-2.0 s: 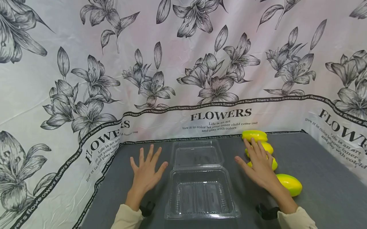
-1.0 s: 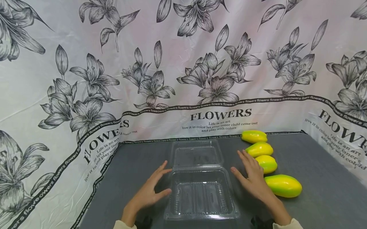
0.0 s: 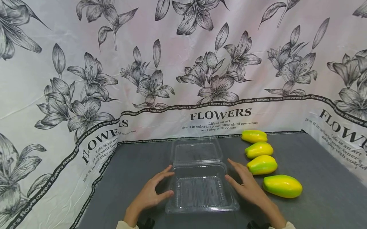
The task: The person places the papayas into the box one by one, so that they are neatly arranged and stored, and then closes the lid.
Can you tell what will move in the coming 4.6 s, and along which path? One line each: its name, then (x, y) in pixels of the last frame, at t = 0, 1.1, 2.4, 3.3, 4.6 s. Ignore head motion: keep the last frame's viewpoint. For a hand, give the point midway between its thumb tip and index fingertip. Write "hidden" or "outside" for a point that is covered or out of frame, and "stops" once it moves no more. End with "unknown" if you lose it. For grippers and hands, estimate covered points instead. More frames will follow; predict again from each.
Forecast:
yellow-green papaya: (283, 186) (283, 186) (283, 186) (281, 187) (272, 181)
right hand: (229, 167) (234, 167) (260, 168) (276, 177) (266, 173)

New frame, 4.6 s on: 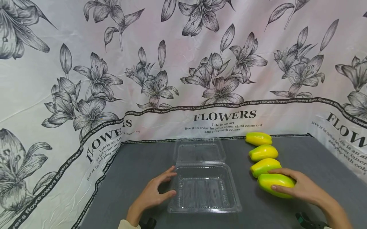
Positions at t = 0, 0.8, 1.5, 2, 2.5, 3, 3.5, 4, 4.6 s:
yellow-green papaya: (278, 185) (260, 177) (258, 175) (254, 173) (249, 172) (243, 172) (240, 173) (237, 174) (231, 176)
right hand: (271, 177) (254, 170) (254, 169) (250, 167) (245, 166) (240, 167) (237, 168) (234, 169) (228, 171)

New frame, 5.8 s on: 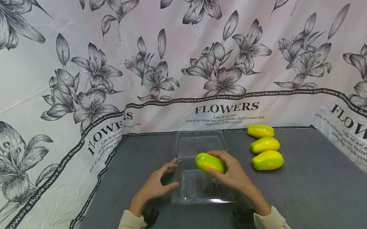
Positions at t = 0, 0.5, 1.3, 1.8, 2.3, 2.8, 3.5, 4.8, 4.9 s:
yellow-green papaya: (210, 165) (207, 166) (195, 166) (192, 168) (191, 167) (190, 167) (187, 169) stops
right hand: (210, 162) (206, 162) (194, 163) (190, 164) (191, 163) (191, 162) (188, 165) stops

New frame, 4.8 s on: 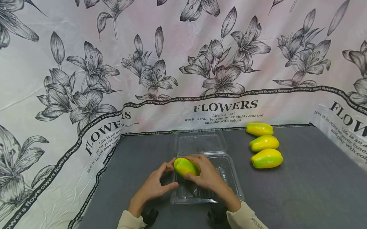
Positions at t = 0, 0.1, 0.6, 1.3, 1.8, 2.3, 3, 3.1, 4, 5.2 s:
right hand: (188, 166) (188, 166) (188, 166) (189, 165) (190, 164) (193, 162) (199, 161) (201, 161) (209, 163) (225, 155)

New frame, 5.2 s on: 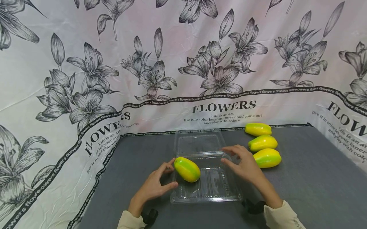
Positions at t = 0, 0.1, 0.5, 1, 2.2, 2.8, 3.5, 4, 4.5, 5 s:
yellow-green papaya: (266, 158) (266, 158) (266, 158) (266, 158) (266, 158) (264, 158) (262, 161) (262, 161) (259, 160) (256, 158)
right hand: (224, 155) (226, 154) (232, 152) (241, 149) (258, 150) (263, 155) (260, 158) (259, 159) (257, 158) (254, 154)

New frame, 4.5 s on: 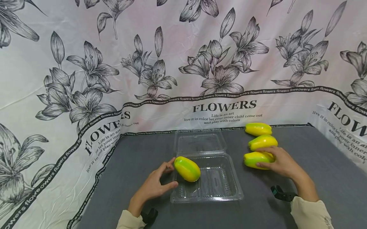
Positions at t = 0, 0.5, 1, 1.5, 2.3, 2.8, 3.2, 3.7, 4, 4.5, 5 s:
yellow-green papaya: (260, 160) (257, 158) (255, 155) (252, 154) (247, 153) (244, 153) (242, 153) (240, 153) (240, 153) (234, 155) (222, 161)
right hand: (257, 158) (255, 154) (253, 150) (251, 150) (247, 150) (245, 149) (243, 149) (241, 149) (240, 150) (235, 152) (224, 158)

